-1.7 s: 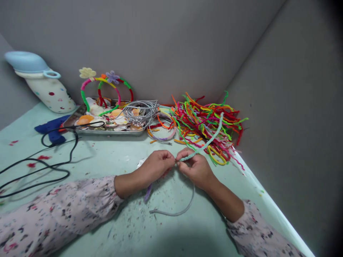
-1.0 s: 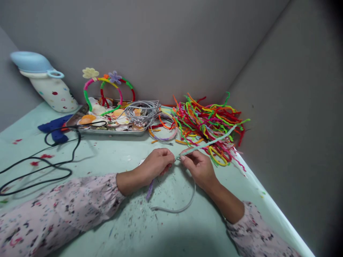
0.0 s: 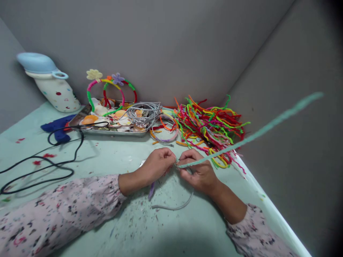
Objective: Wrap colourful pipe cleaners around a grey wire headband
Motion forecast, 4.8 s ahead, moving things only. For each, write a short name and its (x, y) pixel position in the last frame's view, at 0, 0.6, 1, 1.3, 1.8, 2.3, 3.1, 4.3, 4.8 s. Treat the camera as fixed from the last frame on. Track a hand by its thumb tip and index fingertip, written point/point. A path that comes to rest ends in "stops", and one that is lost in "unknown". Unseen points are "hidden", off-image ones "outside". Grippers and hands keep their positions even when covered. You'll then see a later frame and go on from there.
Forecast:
grey wire headband partly wrapped in purple: (192, 193) (191, 192) (189, 196) (192, 191) (193, 192) (196, 186) (202, 184) stops
mint green pipe cleaner: (238, 145) (210, 202) (201, 206) (189, 209) (190, 209) (190, 209) (193, 203) (185, 199) (181, 176)
right hand: (183, 168)/(177, 167) (183, 167)/(174, 166) (184, 168)/(177, 164) (179, 166)/(179, 160) (181, 163)/(179, 160) (184, 160)/(180, 154) (180, 161)/(179, 158) (185, 157)/(182, 153) (204, 147)/(202, 141)

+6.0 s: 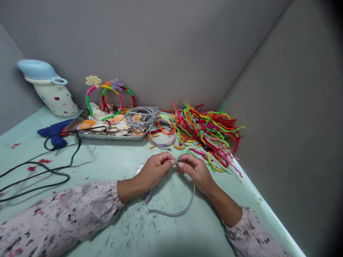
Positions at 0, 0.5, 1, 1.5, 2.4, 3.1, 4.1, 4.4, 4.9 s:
grey wire headband partly wrapped in purple: (194, 190) (194, 192) (193, 193) (192, 192) (193, 192) (190, 194) (190, 195) (188, 199) (190, 198)
mint green pipe cleaner: (197, 151) (196, 150) (196, 149) (199, 155) (203, 172) (208, 184) (220, 185) (194, 210) (196, 210)
right hand: (179, 164)/(178, 163) (179, 161)/(181, 167) (179, 162)/(181, 168) (177, 166)/(178, 165) (178, 168)/(178, 168) (182, 169)/(176, 171) (177, 170)/(179, 169) (179, 169)/(179, 170) (180, 168)/(178, 168)

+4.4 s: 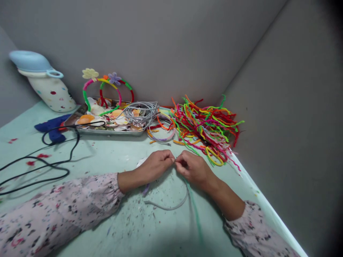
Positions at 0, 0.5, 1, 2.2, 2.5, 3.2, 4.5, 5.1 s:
grey wire headband partly wrapped in purple: (187, 191) (189, 191) (186, 193) (196, 181) (196, 179) (194, 183) (193, 184) (192, 186)
mint green pipe cleaner: (193, 201) (194, 202) (183, 205) (199, 140) (196, 147) (199, 149) (209, 158) (207, 156)
right hand: (179, 163)/(178, 164) (179, 162)/(177, 162) (179, 162)/(177, 161) (187, 151)/(181, 149) (183, 150)/(180, 157) (178, 151)/(182, 161) (179, 153)/(181, 161) (180, 154)/(181, 162)

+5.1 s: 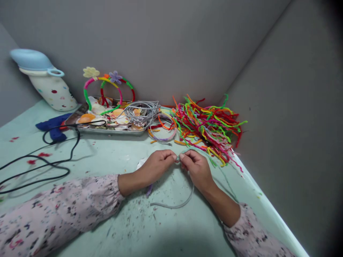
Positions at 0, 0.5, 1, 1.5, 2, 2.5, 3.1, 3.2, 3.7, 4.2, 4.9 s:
grey wire headband partly wrapped in purple: (193, 187) (193, 188) (192, 189) (189, 193) (191, 189) (191, 190) (190, 194) (190, 195) (192, 191) (194, 185) (195, 183)
mint green pipe cleaner: (209, 156) (209, 156) (208, 162) (209, 187) (195, 213) (209, 210) (195, 204) (193, 204) (196, 202) (191, 188) (192, 178)
left hand: (176, 157)/(177, 164) (176, 156)/(178, 164) (176, 157)/(177, 164) (175, 154)/(172, 162) (175, 155)/(174, 162) (174, 155)/(173, 161) (175, 156)/(174, 160) (175, 156)/(174, 161) (175, 154)/(172, 158) (175, 155)/(173, 157) (177, 158)/(176, 163)
right hand: (181, 154)/(182, 162) (180, 156)/(180, 163) (180, 159)/(179, 164) (181, 167)/(175, 166) (178, 160)/(177, 156) (179, 161)/(177, 158) (180, 161)/(179, 161) (180, 161)/(179, 162) (179, 158)/(176, 150) (182, 153)/(178, 145) (186, 150)/(180, 146)

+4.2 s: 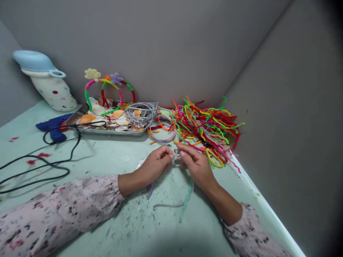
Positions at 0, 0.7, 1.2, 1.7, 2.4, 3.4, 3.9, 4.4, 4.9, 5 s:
mint green pipe cleaner: (190, 188) (191, 179) (204, 141) (202, 146) (202, 150) (198, 154) (195, 150) (197, 154) (206, 155) (210, 159)
left hand: (174, 156)/(172, 158) (176, 159)/(176, 164) (177, 159)/(177, 165) (175, 159)/(176, 163) (176, 159)/(178, 163) (174, 156)/(174, 162) (175, 158)/(175, 157) (174, 158)/(173, 162) stops
right hand: (182, 154)/(177, 146) (185, 151)/(180, 147) (191, 149)/(184, 145) (180, 154)/(179, 160) (181, 156)/(180, 159) (179, 159)/(177, 160) (179, 159)/(178, 158) (180, 159)/(176, 160) (180, 163)/(174, 162) (180, 163)/(174, 162)

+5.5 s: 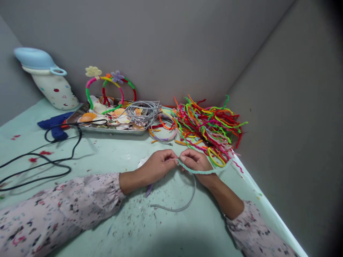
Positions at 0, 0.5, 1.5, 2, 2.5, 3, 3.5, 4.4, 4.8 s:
grey wire headband partly wrapped in purple: (195, 185) (193, 188) (197, 182) (198, 178) (207, 183) (204, 182) (194, 173) (196, 176) (195, 176)
mint green pipe cleaner: (208, 172) (220, 185) (230, 177) (236, 177) (239, 169) (228, 189) (193, 190) (195, 199) (194, 199)
left hand: (178, 161)/(177, 165) (176, 160)/(176, 162) (175, 155)/(173, 158) (176, 149)/(172, 157) (179, 157)/(173, 163) (172, 159)/(169, 162) (171, 152)/(171, 153) (173, 155)/(174, 158) (173, 156)/(174, 159)
right hand: (181, 158)/(181, 161) (178, 162)/(180, 161) (185, 153)/(180, 155) (186, 153)/(183, 151) (187, 152)/(183, 153) (186, 152)/(181, 151) (184, 154)/(177, 151) stops

